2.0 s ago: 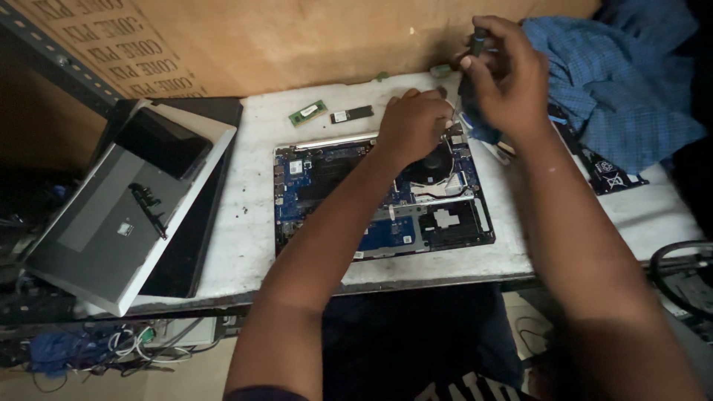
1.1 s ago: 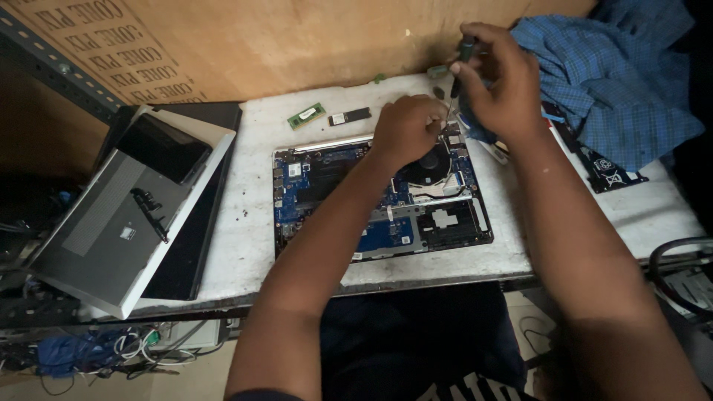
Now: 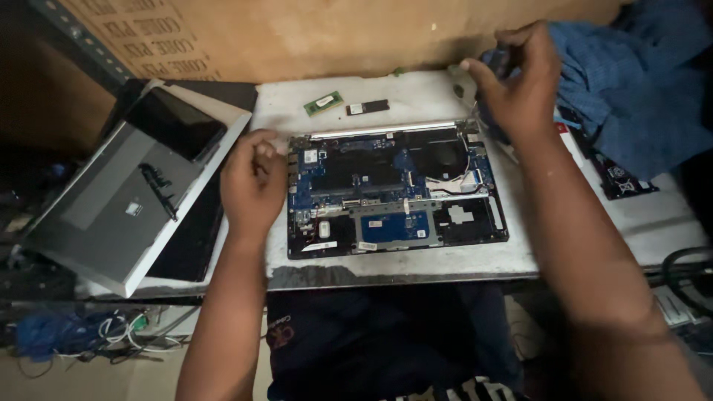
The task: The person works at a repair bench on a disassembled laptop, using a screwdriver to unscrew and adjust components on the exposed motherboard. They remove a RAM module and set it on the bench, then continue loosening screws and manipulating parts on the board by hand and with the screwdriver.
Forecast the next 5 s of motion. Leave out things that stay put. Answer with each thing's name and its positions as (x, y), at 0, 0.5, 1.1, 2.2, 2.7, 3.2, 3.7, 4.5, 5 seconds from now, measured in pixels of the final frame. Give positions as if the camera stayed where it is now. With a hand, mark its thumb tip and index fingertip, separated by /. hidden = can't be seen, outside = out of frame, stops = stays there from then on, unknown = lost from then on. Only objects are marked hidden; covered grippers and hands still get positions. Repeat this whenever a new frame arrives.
black and teal screwdriver: (490, 80) (489, 75) (483, 80) hidden hidden hidden (491, 89) (467, 116) (455, 127)
left hand: (278, 155)/(275, 139) (280, 159)/(273, 142) (284, 160)/(277, 147) (220, 147)/(212, 137) (234, 209)/(233, 199) (243, 202)/(241, 199) (333, 188)/(334, 180) (389, 186)/(390, 173) (388, 191)/(389, 178)
right hand: (469, 62)/(503, 39) (479, 63)/(499, 30) (479, 67)/(497, 39) (508, 72)/(517, 59) (501, 73)/(501, 73) (501, 71)/(501, 77) (507, 73)/(535, 48) (487, 89)/(512, 63) (474, 106)/(502, 80)

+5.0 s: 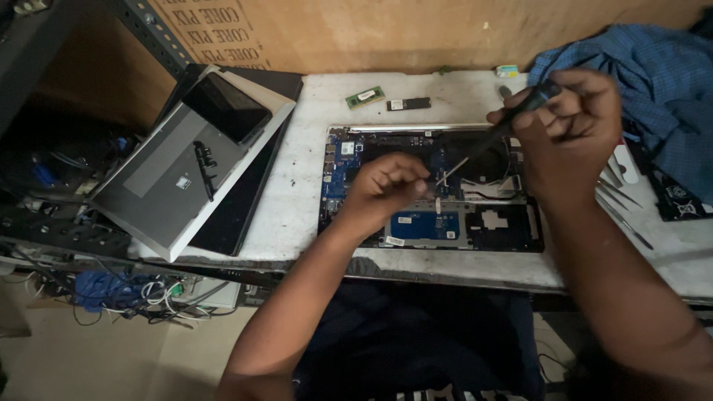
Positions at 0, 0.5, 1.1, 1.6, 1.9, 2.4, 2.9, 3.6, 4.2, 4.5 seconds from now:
black and teal screwdriver: (500, 130) (500, 131) (497, 141) (496, 147) (495, 147) (488, 152) (494, 149) (493, 142) stops
left hand: (422, 190)/(425, 177) (424, 190)/(425, 176) (430, 197)/(432, 198) (427, 213)/(429, 203) (427, 209)/(428, 201) (425, 211)/(425, 203) (399, 213)/(399, 205) (271, 185)/(274, 182) (277, 180)/(288, 173) (283, 184)/(289, 180)
right hand: (522, 110)/(557, 84) (521, 108)/(558, 87) (516, 117)/(559, 98) (511, 124)/(556, 101) (515, 126)/(558, 103) (505, 128)/(543, 107) (517, 127)/(554, 107) (504, 126)/(521, 114) (497, 126)/(504, 121) (500, 129)/(506, 122)

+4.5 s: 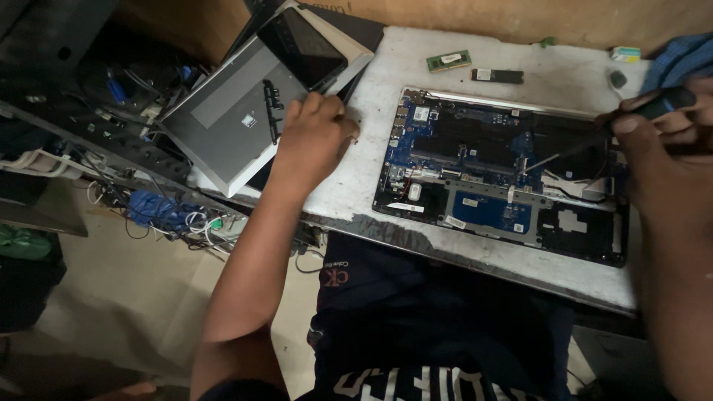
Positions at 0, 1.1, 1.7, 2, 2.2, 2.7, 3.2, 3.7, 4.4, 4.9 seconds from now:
black and teal screwdriver: (599, 135) (601, 146) (582, 151) (580, 153) (579, 153) (579, 156) (574, 154) (571, 155) (566, 155) (566, 151)
left hand: (346, 141)/(353, 137) (481, 215)/(488, 207) (478, 210)/(479, 194) (479, 210)/(479, 194) (479, 210)/(480, 195) (483, 209)/(481, 200) (480, 209)/(483, 199) (487, 217)/(489, 204) (492, 222)/(495, 205) (475, 210)/(485, 200)
right hand: (618, 121)/(631, 113) (642, 128)/(690, 111) (613, 128)/(669, 108) (605, 131)/(664, 112) (605, 132)/(666, 112) (601, 134)/(663, 117) (592, 146)/(656, 115) (586, 145)/(640, 112) (576, 145)/(625, 117) (567, 147)/(617, 117)

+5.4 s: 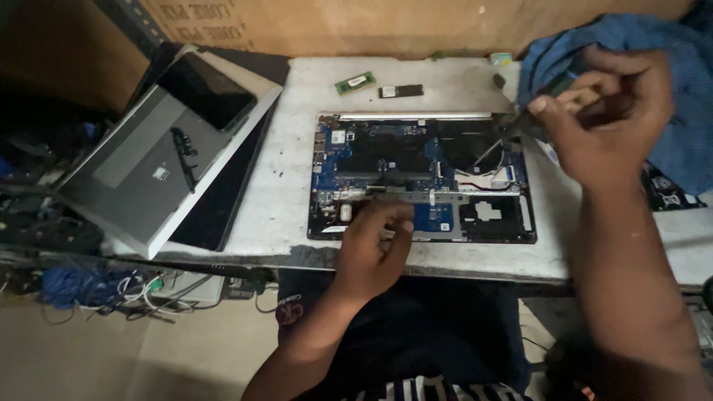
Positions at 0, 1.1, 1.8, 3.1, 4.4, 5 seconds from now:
black and teal screwdriver: (520, 120) (538, 121) (536, 121) (516, 126) (498, 141) (518, 129)
left hand: (407, 223)/(407, 211) (408, 227)/(409, 210) (409, 227)/(410, 211) (456, 198)/(451, 192) (444, 198)/(440, 194) (450, 202)/(439, 181)
right hand: (539, 105)/(590, 74) (551, 99)/(582, 69) (545, 100)/(575, 72) (534, 99)/(576, 72) (508, 130)/(550, 98) (533, 116)/(580, 82)

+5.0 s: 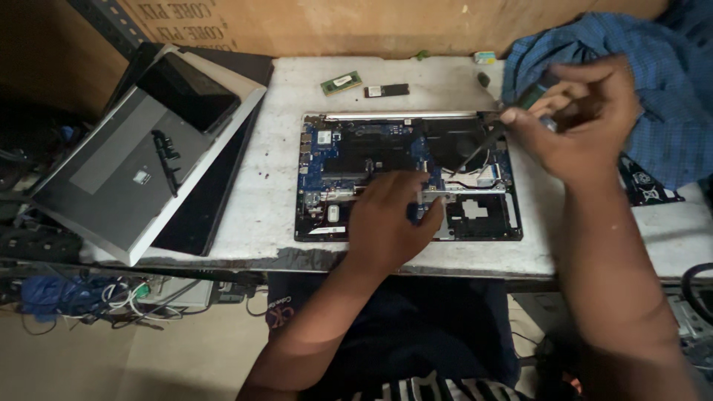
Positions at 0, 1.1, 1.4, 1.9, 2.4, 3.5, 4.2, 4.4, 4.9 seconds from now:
black and teal screwdriver: (501, 127) (525, 118) (523, 117) (520, 119) (517, 119) stops
right hand: (516, 115)/(560, 80) (537, 96)/(570, 73) (533, 96)/(565, 74) (523, 103)/(560, 74) (517, 109)/(550, 78) (518, 108)/(548, 84) (526, 111)/(550, 85) (520, 107)/(560, 79) (520, 115)/(558, 85)

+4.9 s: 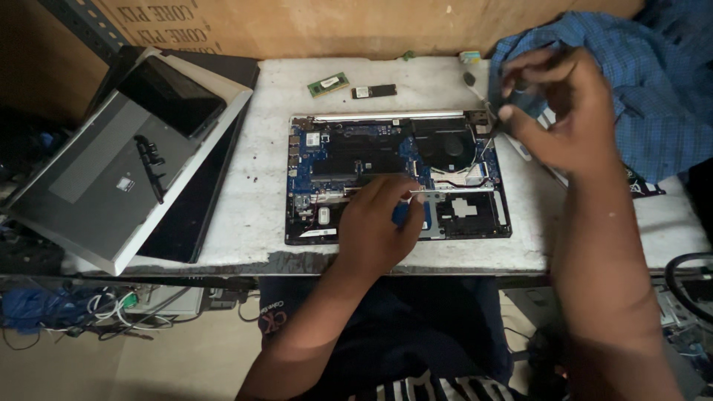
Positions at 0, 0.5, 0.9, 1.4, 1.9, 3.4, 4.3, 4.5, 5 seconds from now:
black and teal screwdriver: (498, 120) (501, 119) (499, 117) (498, 118) (501, 117) (518, 114) (505, 120) stops
left hand: (419, 199)/(416, 187) (417, 200)/(415, 187) (417, 201)/(415, 186) (417, 200)/(415, 185) (417, 202)/(414, 186) (240, 159)/(247, 152) (238, 152)/(243, 151) (237, 148)/(241, 147) (229, 163)/(235, 158)
right hand: (505, 113)/(541, 84) (513, 104)/(541, 85) (500, 112)/(535, 86) (501, 108)/(537, 86) (504, 103)/(546, 81) (531, 86)/(535, 83) (512, 104)/(530, 73) (512, 107)/(531, 77) (508, 109)/(524, 79)

